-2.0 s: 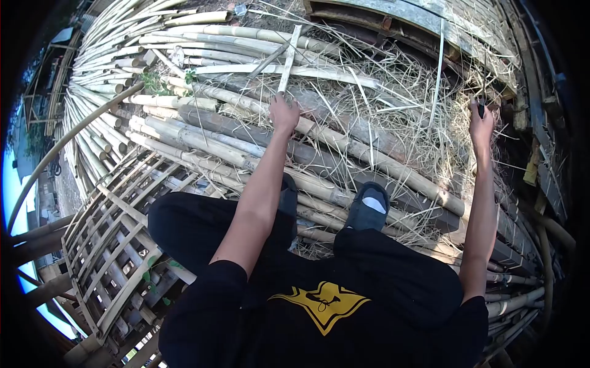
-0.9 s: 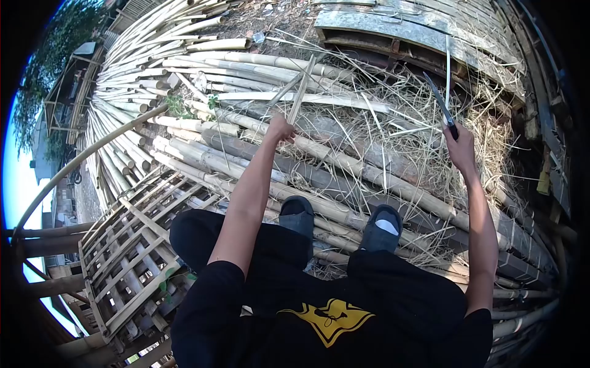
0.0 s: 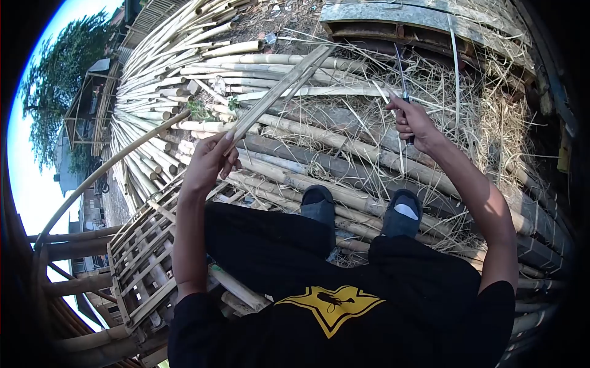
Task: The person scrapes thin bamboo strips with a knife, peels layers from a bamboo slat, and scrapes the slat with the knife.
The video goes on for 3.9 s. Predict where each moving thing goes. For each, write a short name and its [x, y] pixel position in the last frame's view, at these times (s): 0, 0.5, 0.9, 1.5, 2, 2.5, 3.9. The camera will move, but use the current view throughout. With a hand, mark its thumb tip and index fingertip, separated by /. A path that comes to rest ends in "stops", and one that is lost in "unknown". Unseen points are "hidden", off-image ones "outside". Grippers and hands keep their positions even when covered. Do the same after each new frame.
flat bamboo slat: [277, 92] [387, 133] [382, 144] [364, 154] [366, 157] [366, 160] [359, 161]
knife with black handle: [405, 92] [444, 73] [409, 74] [376, 124] [376, 129] [378, 122] [376, 134]
left hand: [231, 132]/[243, 142] [327, 198]/[320, 171] [388, 160]/[386, 149] [372, 149]/[375, 158] [370, 150]/[367, 156] [371, 152]/[369, 161] [365, 152]/[369, 158]
right hand: [393, 94]/[388, 109] [427, 74]/[417, 89] [396, 85]/[385, 98] [394, 135]/[403, 139] [396, 136]/[404, 137] [399, 126]/[406, 123] [394, 141]/[404, 142]

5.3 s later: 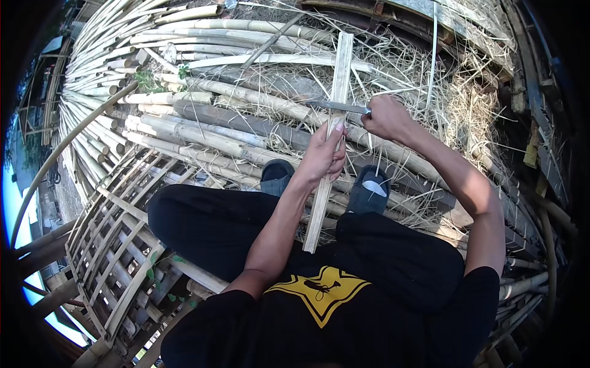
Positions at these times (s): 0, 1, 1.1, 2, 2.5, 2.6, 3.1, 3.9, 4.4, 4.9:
flat bamboo slat: [333, 133] [340, 137] [341, 138] [338, 137] [340, 138] [339, 135] [341, 143] [338, 137] [342, 141] [339, 141]
knife with black handle: [348, 108] [378, 90] [359, 109] [354, 113] [413, 58] [378, 88] [374, 76] [376, 89] [410, 51] [355, 112]
left hand: [342, 124]/[346, 136] [347, 130]/[352, 142] [350, 131]/[354, 144] [347, 131]/[349, 143] [349, 133]/[352, 146] [348, 129]/[350, 144] [352, 133]/[353, 146] [342, 130]/[350, 141] [346, 134]/[353, 147] [346, 134]/[353, 146]
right hand: [370, 116]/[378, 117] [393, 105]/[401, 110] [377, 118]/[386, 122] [375, 122]/[383, 125] [420, 80]/[426, 87] [397, 103]/[404, 108] [395, 84]/[404, 85] [393, 105]/[400, 110] [414, 74]/[419, 78] [377, 123]/[384, 125]

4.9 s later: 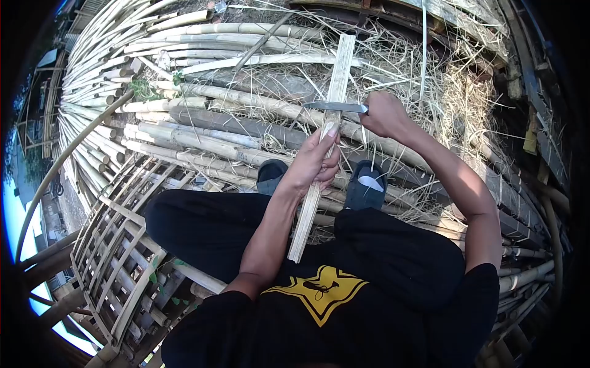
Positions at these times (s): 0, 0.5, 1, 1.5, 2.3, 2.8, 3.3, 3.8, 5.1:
knife with black handle: [345, 108] [430, 28] [339, 106] [424, 34] [412, 35] [340, 101] [386, 53] [353, 72] [335, 108]
left hand: [334, 130]/[342, 141] [337, 134]/[342, 146] [338, 131]/[336, 142] [344, 137]/[342, 148] [340, 136]/[339, 146] [334, 131]/[328, 136] [329, 131]/[325, 135] [331, 134]/[325, 139] [330, 136]/[324, 140]
right hand: [367, 117]/[375, 118] [434, 49]/[440, 57] [364, 114]/[371, 114] [430, 57]/[437, 62] [428, 56]/[432, 58] [366, 109]/[373, 106] [406, 74]/[413, 79] [381, 74]/[388, 73] [365, 112]/[373, 111]

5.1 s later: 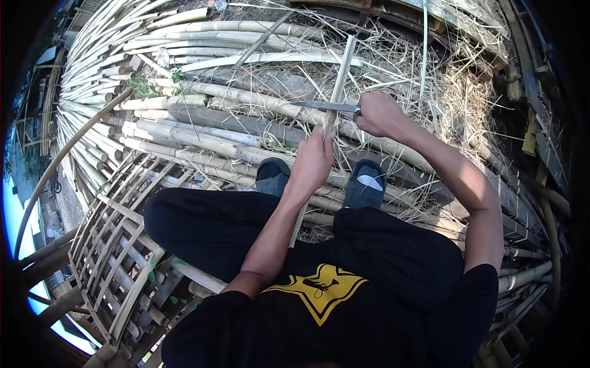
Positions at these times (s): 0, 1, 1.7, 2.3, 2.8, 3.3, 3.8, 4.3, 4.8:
knife with black handle: [336, 107] [349, 62] [348, 94] [355, 79] [422, 30] [337, 97] [413, 29] [354, 68] [376, 58]
left hand: [331, 135]/[325, 139] [324, 131]/[318, 135] [326, 134]/[318, 137] [329, 134]/[322, 138] [337, 144]/[331, 148] [334, 125]/[335, 139] [330, 125]/[335, 141] [331, 135]/[336, 148] [324, 134]/[330, 146]
right hand: [365, 112]/[373, 111] [374, 80]/[383, 82] [375, 96]/[380, 93] [377, 93]/[385, 96] [428, 53]/[434, 57] [365, 98]/[372, 98] [419, 50]/[426, 57] [383, 80]/[388, 80] [390, 79]/[398, 86]

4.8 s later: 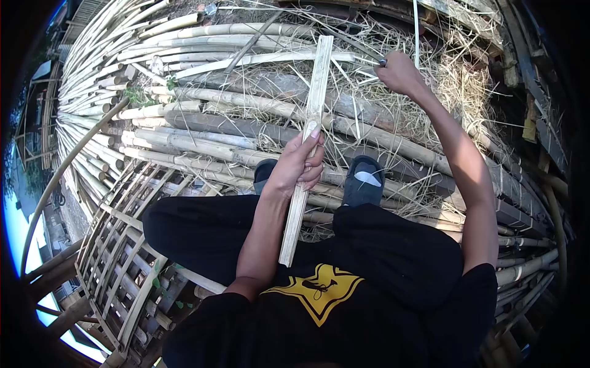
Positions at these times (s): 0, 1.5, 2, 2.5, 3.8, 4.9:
flat bamboo slat: [309, 141] [330, 151] [334, 151] [330, 154] [327, 145] [327, 149]
knife with black handle: [365, 52] [408, 75] [409, 64] [377, 73] [369, 73] [431, 46]
left hand: [314, 134]/[321, 145] [337, 141]/[344, 153] [338, 144]/[343, 158] [338, 147]/[342, 160] [338, 140]/[338, 155] [337, 149]/[337, 164]
right hand: [381, 72]/[389, 79] [411, 94]/[418, 104] [411, 81]/[416, 88] [393, 95]/[398, 99] [392, 93]/[400, 94] [436, 65]/[441, 76]

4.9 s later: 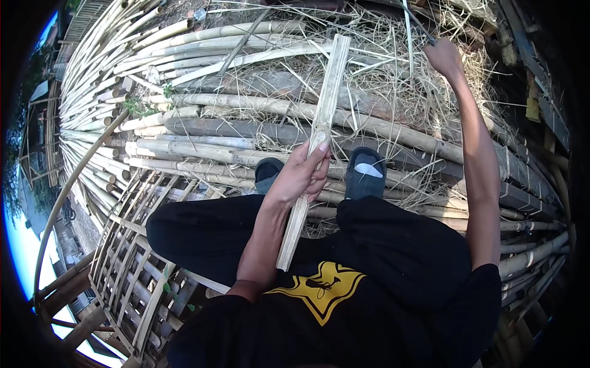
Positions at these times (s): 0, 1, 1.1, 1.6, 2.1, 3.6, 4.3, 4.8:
flat bamboo slat: [318, 144] [324, 145] [321, 143] [298, 137] [309, 142] [296, 141] [306, 131] [317, 134]
knife with black handle: [421, 28] [403, 45] [359, 77] [326, 59] [320, 105] [500, 127] [317, 95] [379, 17]
left hand: [328, 144]/[330, 158] [334, 142]/[333, 156] [331, 138]/[330, 153] [309, 135]/[311, 150] [319, 138]/[320, 153] [302, 134]/[310, 148] [311, 121]/[319, 122] [323, 131]/[328, 137]
right hand: [428, 48]/[434, 58] [409, 63]/[416, 73] [379, 94]/[388, 98] [354, 69]/[364, 67] [349, 111]/[360, 113] [489, 132]/[493, 149] [344, 99]/[357, 97] [389, 37]/[397, 46]

